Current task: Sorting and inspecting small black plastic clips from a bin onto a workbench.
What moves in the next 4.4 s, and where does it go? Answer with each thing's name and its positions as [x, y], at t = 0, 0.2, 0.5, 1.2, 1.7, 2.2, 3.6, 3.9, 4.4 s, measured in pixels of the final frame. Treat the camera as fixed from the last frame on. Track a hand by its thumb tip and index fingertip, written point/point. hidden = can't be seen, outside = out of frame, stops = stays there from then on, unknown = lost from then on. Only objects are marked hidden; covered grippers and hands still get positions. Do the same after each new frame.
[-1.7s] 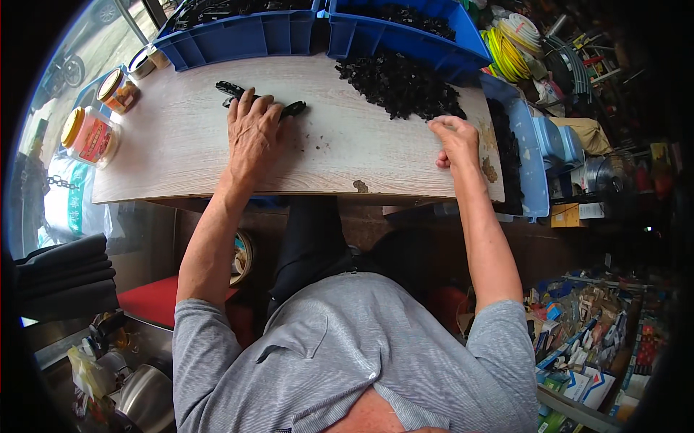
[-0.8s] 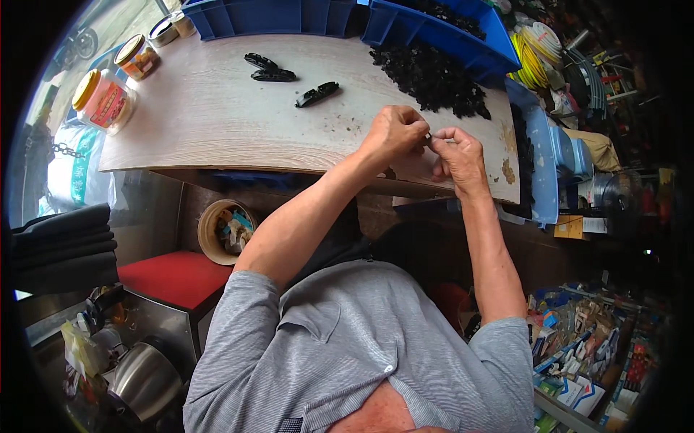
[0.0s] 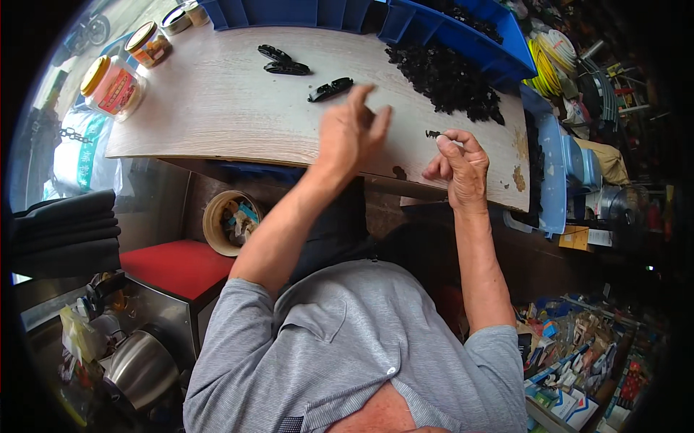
long black plastic clip: [331, 90] [335, 91] [356, 96] [412, 142] [424, 148] [423, 151] hidden hidden hidden
long black plastic clip: [287, 68] [287, 68] [287, 68] [287, 68] [287, 68] [287, 68] [339, 86] [332, 87] [332, 87]
small black plastic insert: hidden hidden hidden hidden hidden hidden [446, 108] [446, 123] [437, 132]
left hand: [388, 112]/[378, 100] [352, 98]/[332, 87] [358, 120]/[355, 107] [414, 149]/[413, 139] [422, 138]/[420, 141] [417, 142]/[419, 145] [329, 97]/[328, 84] [394, 136]/[398, 123] [426, 122]/[428, 123]
right hand: [440, 139]/[442, 134] [443, 138]/[443, 134] [445, 136]/[443, 133] [439, 144]/[438, 137] [435, 144]/[435, 138] [432, 143]/[436, 162] [445, 110]/[447, 116] [454, 123]/[450, 132] [448, 127]/[438, 140]

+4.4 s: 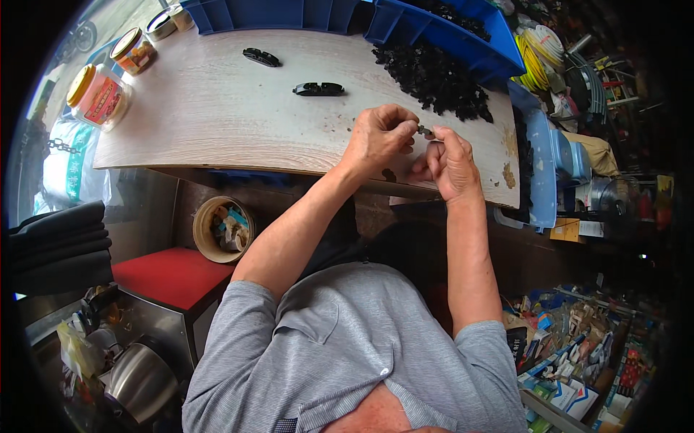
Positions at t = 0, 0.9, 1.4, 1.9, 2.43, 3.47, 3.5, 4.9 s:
long black plastic clip: [319, 89] [347, 103] [395, 137] [399, 140] [408, 144] hidden hidden hidden
left hand: [414, 123]/[416, 123] [340, 121]/[336, 106] [396, 144]/[393, 130] [412, 141]/[410, 140] [402, 133]/[401, 139] [427, 129]/[430, 127] [428, 133]/[432, 131] [284, 78]/[279, 66]
right hand: [437, 127]/[426, 140] [430, 133]/[428, 134] [428, 137]/[427, 132] [424, 140]/[424, 134] [415, 139]/[415, 158] [453, 130]/[445, 130] [449, 131]/[441, 131] [446, 137]/[443, 139]

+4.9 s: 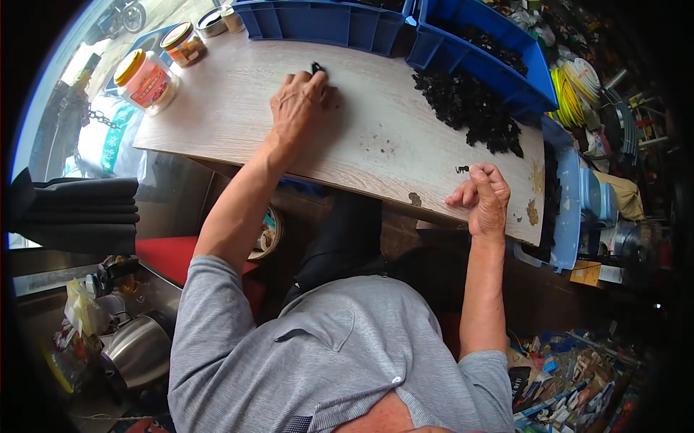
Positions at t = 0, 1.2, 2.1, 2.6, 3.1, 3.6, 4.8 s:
long black plastic clip: [318, 71] [449, 171] [458, 174] [461, 175] [454, 171] [468, 175] hidden
left hand: [328, 92]/[324, 80] [453, 178]/[453, 169] [441, 160]/[441, 164] [444, 159]/[443, 166] [432, 159]/[434, 160] [437, 167]/[439, 163] [446, 193]/[449, 184]
right hand: [475, 169]/[472, 170] [469, 171]/[470, 166] [455, 167]/[456, 163] [457, 168]/[456, 163] [450, 163]/[447, 176] [470, 175]/[470, 188] [529, 172]/[523, 175]

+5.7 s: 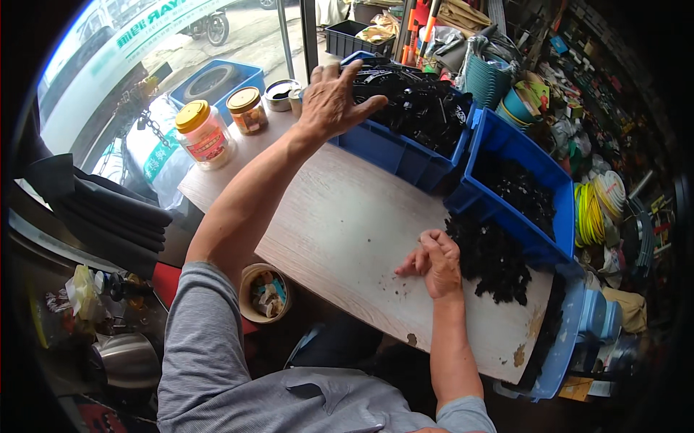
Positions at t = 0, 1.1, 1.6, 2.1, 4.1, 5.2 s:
handful of black plastic clips: hidden [368, 89] [345, 84] [331, 167] [355, 182] [355, 182]
left hand: [384, 101]/[356, 60] [378, 94]/[374, 74] [359, 95]/[348, 72] [330, 143]/[325, 135] [407, 97]/[393, 76] [387, 85]/[381, 74]

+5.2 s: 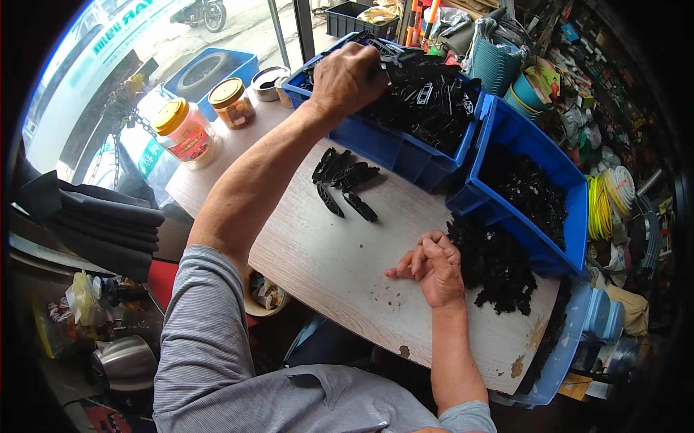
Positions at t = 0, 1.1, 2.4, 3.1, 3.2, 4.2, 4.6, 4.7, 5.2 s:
handful of black plastic clips: [375, 71] [325, 148] [326, 158] [326, 158] [326, 158] hidden hidden hidden hidden
handful of black plastic clips: hidden hidden [383, 88] [371, 78] [357, 76] [330, 153] [324, 158] stops
left hand: [383, 71]/[376, 58] [339, 147]/[321, 127] [392, 104]/[391, 73] [380, 84]/[377, 65] [369, 82]/[361, 62] [339, 160]/[327, 134] [343, 84]/[312, 52] [350, 72]/[321, 46] [383, 48]/[356, 21]

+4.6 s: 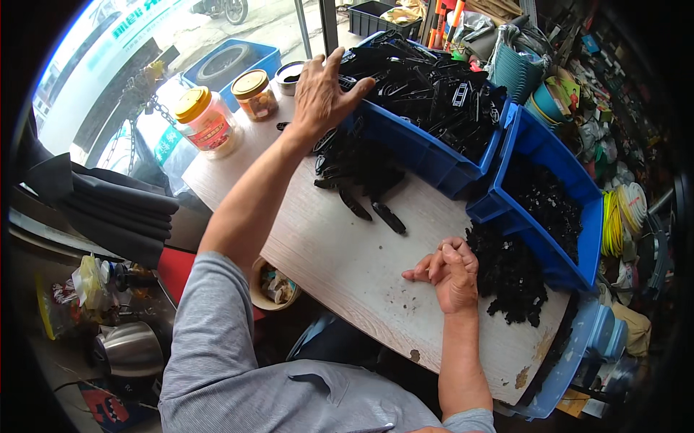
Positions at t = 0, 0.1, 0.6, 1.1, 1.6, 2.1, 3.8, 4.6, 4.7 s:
handful of black plastic clips: hidden hidden hidden [404, 50] [393, 61] [396, 65] [313, 113] [344, 143] [344, 143]
left hand: [372, 83]/[342, 49] [380, 72]/[350, 44] [413, 50]/[386, 21] [416, 59]/[408, 44] [406, 75]/[395, 53] [412, 79]/[401, 52] [329, 111]/[316, 92] [388, 94]/[369, 56] [395, 92]/[380, 61]

